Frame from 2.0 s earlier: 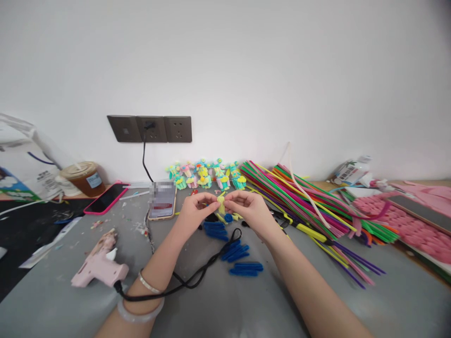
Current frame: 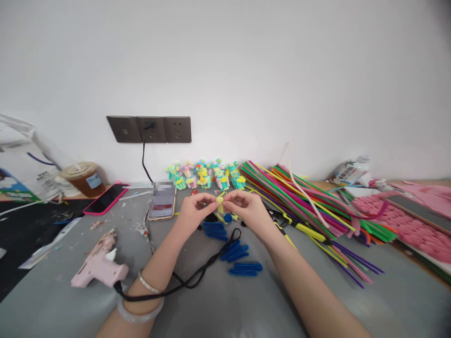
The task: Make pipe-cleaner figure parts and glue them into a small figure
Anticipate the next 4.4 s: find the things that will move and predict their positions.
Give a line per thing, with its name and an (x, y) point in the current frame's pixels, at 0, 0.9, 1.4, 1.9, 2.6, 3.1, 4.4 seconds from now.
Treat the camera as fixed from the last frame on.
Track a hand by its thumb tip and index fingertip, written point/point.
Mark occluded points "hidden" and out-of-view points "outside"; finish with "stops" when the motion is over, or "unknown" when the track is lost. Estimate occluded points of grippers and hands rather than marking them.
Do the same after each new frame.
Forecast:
left hand: (220, 203)/(217, 204) (218, 201)/(215, 201) (214, 196)/(211, 197) (217, 199)/(214, 199) (217, 201)/(216, 202) (220, 202)/(219, 198) (214, 200)/(216, 195)

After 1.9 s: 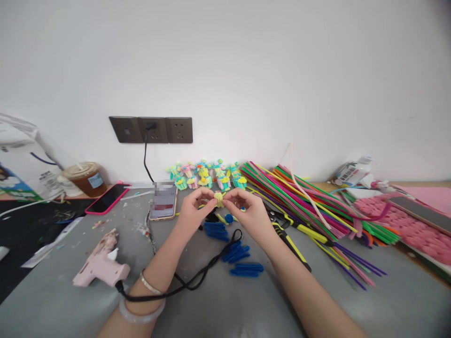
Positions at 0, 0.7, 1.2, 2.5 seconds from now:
right hand: (223, 200)/(224, 202) (225, 202)/(226, 204) (231, 201)/(225, 204) (227, 203)/(228, 194)

